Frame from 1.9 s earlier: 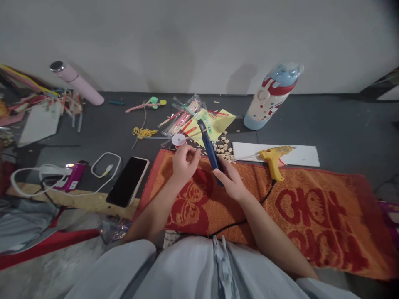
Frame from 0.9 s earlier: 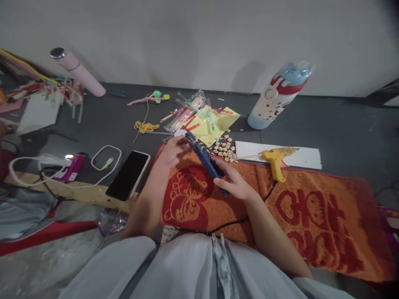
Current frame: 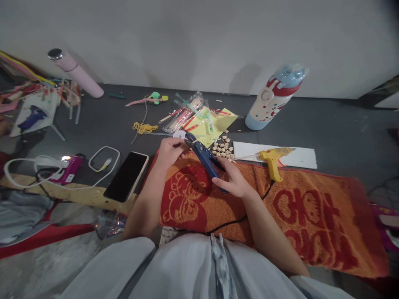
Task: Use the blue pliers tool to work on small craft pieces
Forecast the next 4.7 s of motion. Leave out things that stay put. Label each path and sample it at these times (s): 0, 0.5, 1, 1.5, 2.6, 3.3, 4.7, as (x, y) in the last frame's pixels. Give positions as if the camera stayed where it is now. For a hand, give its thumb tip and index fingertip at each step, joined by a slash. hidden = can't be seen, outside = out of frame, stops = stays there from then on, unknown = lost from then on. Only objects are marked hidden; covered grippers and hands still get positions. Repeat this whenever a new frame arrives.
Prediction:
blue pliers: (204, 158) (205, 156) (205, 156) (205, 155) (204, 156) (205, 156) (208, 148)
thin wooden stick: (187, 143) (188, 141) (188, 140) (188, 140) (187, 141) (187, 140) (197, 133)
left hand: (192, 144)/(189, 149) (193, 143)/(189, 144) (192, 142)/(189, 144) (189, 144)/(189, 146) (189, 143)/(189, 147) (190, 142)/(191, 145) (219, 167)/(216, 151)

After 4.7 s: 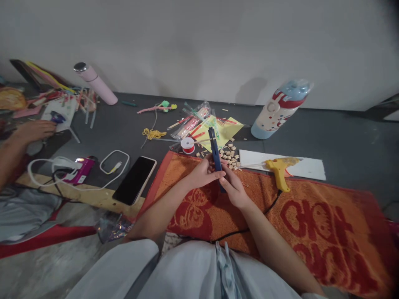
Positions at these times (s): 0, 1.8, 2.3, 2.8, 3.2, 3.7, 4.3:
blue pliers: (216, 154) (216, 158) (216, 161) (217, 161) (217, 160) (217, 164) (215, 158)
thin wooden stick: (206, 140) (200, 142) (199, 143) (201, 145) (199, 143) (200, 147) (196, 142)
left hand: (227, 174)/(224, 158) (192, 142)/(198, 142) (193, 141)/(198, 143) (196, 140)/(200, 144) (194, 140)/(199, 143) (198, 141)/(198, 148) (191, 139)/(195, 142)
right hand: (220, 177)/(214, 162) (223, 178)/(215, 166) (224, 183)/(216, 165) (224, 183)/(216, 164) (222, 182)/(218, 163) (225, 186)/(217, 164) (221, 181)/(220, 161)

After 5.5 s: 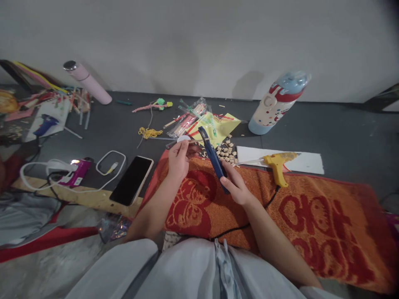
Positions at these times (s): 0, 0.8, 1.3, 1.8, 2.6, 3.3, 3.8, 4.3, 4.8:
blue pliers: (213, 157) (212, 157) (212, 156) (221, 151) hidden hidden (218, 151) stops
thin wooden stick: (194, 141) (194, 142) (194, 141) (210, 132) (200, 139) (206, 136) (211, 134) (209, 134) (207, 135)
left hand: (189, 140)/(194, 142) (188, 140)/(192, 143) (188, 138)/(193, 143) (220, 162)/(220, 155) (193, 146)/(196, 142) (211, 159)/(208, 162) (226, 169)/(223, 156) (222, 167)/(221, 157) (223, 167)/(220, 158)

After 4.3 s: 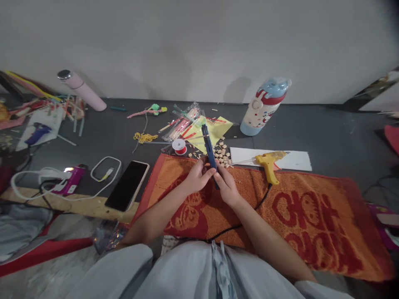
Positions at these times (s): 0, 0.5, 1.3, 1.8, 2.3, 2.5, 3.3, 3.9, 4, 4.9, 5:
blue pliers: (209, 152) (209, 152) (204, 165) (204, 167) (204, 165) (203, 163) (205, 167) (202, 165) (202, 165) (205, 171) (204, 171)
thin wooden stick: (202, 137) (201, 138) (189, 148) (188, 150) (189, 148) (185, 147) (185, 152) (185, 155) stops
left hand: (216, 168)/(215, 159) (217, 168)/(214, 160) (189, 149)/(192, 147) (188, 149)/(190, 147) (188, 147)/(190, 148) (190, 149)/(187, 151) (185, 154)/(183, 162) (186, 156)/(183, 164) (186, 156)/(183, 164) (189, 158)/(191, 151) (189, 159)/(191, 152)
right hand: (215, 174)/(209, 160) (214, 173)/(208, 161) (212, 181)/(205, 167) (214, 183)/(203, 172) (211, 182)/(205, 168) (208, 184)/(210, 163) (213, 189)/(209, 165) (211, 192)/(210, 163) (212, 192)/(210, 163) (215, 188)/(207, 169) (215, 188)/(206, 169)

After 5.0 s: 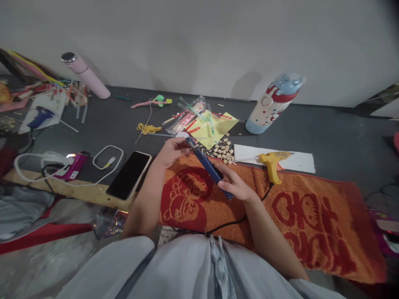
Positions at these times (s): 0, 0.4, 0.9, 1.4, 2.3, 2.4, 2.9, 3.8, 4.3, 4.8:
blue pliers: (207, 165) (207, 166) (205, 158) (206, 162) (206, 158) (206, 158) (205, 158) (205, 157) (215, 149) (215, 147)
thin wooden stick: (192, 148) (190, 148) (190, 144) (190, 147) (191, 143) (191, 143) (191, 144) (191, 143) (209, 131) (209, 130)
left hand: (193, 151)/(195, 145) (191, 151)/(193, 146) (195, 148)/(192, 152) (196, 149)/(192, 154) (194, 146)/(193, 148) (194, 145)/(193, 147) (193, 146)/(193, 151) (193, 145)/(191, 151) (213, 161)/(215, 156) (220, 166)/(222, 154)
right hand: (217, 183)/(209, 164) (217, 184)/(205, 166) (209, 180)/(213, 158) (212, 183)/(211, 159) (215, 176)/(210, 160) (214, 176)/(209, 160) (214, 176)/(208, 160) (213, 174)/(207, 162) (221, 169)/(213, 157) (219, 169)/(212, 158)

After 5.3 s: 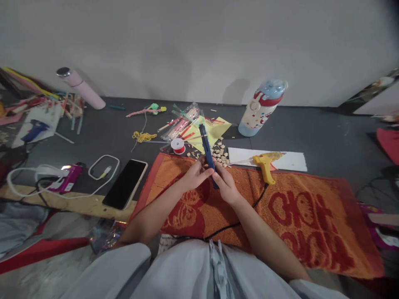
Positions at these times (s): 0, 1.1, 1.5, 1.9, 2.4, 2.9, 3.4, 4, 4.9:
blue pliers: (208, 152) (210, 155) (202, 165) (201, 166) (201, 167) (201, 167) (201, 167) (201, 162) hidden
thin wooden stick: (201, 137) (202, 137) (188, 149) stops
left hand: (214, 169)/(215, 159) (195, 150)/(196, 144) (189, 151)/(191, 145) (188, 152)/(191, 146) (186, 153)/(189, 146) (186, 153)/(189, 146) (187, 153)/(189, 146) (189, 151)/(186, 153) (189, 150)/(186, 150)
right hand: (213, 173)/(207, 162) (216, 171)/(207, 163) (209, 180)/(205, 165) (208, 183)/(202, 167) (208, 184)/(200, 170) (208, 184)/(200, 170) (208, 184)/(200, 170) (204, 182)/(207, 163) unknown

